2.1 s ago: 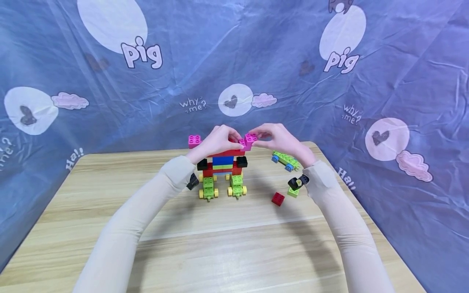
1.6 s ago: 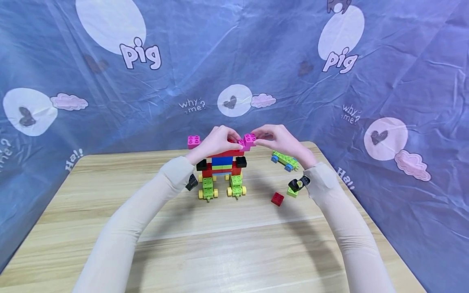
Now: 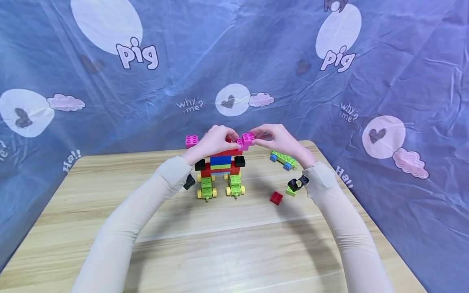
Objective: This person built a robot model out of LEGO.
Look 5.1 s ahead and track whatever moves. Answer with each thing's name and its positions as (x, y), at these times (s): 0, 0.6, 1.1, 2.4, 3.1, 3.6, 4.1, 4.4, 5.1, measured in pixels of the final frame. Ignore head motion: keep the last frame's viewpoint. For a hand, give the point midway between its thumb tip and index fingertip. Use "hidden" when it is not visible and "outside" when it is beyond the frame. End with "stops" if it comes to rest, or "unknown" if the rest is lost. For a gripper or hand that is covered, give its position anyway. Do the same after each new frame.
red square brick: (276, 198) (276, 198) (276, 198) (276, 198) (276, 198) (276, 198) (273, 197) (270, 197) (256, 168)
right hand: (256, 138) (256, 138) (255, 137) (255, 137) (270, 166) (277, 193) (276, 200) (274, 197) (260, 169)

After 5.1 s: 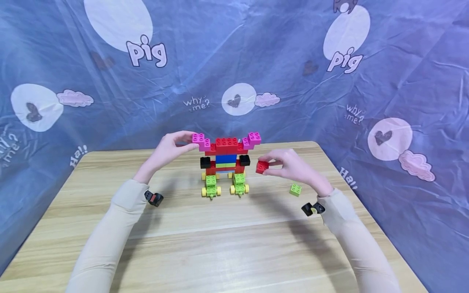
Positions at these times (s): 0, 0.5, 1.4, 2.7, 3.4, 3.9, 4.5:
red square brick: (262, 167) (248, 145) (230, 135) stops
right hand: (266, 168) (251, 146) (232, 136) (230, 137) stops

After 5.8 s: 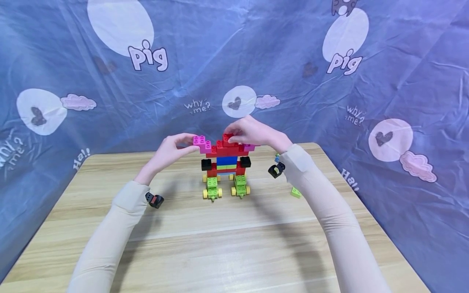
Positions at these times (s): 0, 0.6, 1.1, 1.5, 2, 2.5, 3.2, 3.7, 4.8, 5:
right hand: (230, 140) (229, 141) (229, 141) (228, 142) (229, 141) (232, 141) (233, 139) (257, 131) (300, 185) (300, 191)

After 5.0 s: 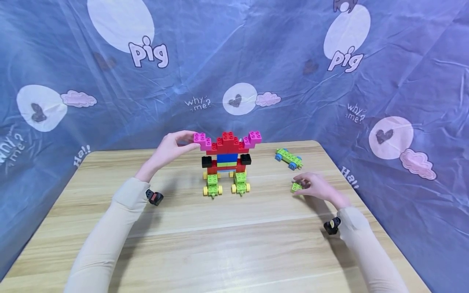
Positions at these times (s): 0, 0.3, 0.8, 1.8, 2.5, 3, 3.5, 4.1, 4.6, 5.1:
lime green square brick: (297, 188) (297, 187) (292, 181) (276, 135) (257, 123) (246, 123) (237, 126) (229, 130) stops
right hand: (301, 188) (301, 190) (297, 183) (282, 136) (262, 124) (251, 124) (240, 128) (231, 131) stops

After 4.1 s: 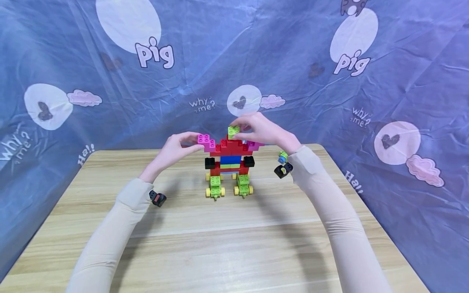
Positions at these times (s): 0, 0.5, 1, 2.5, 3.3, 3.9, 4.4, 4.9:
right hand: (236, 133) (234, 134) (235, 135) (234, 134) (234, 135) (235, 135) (238, 130) (268, 116)

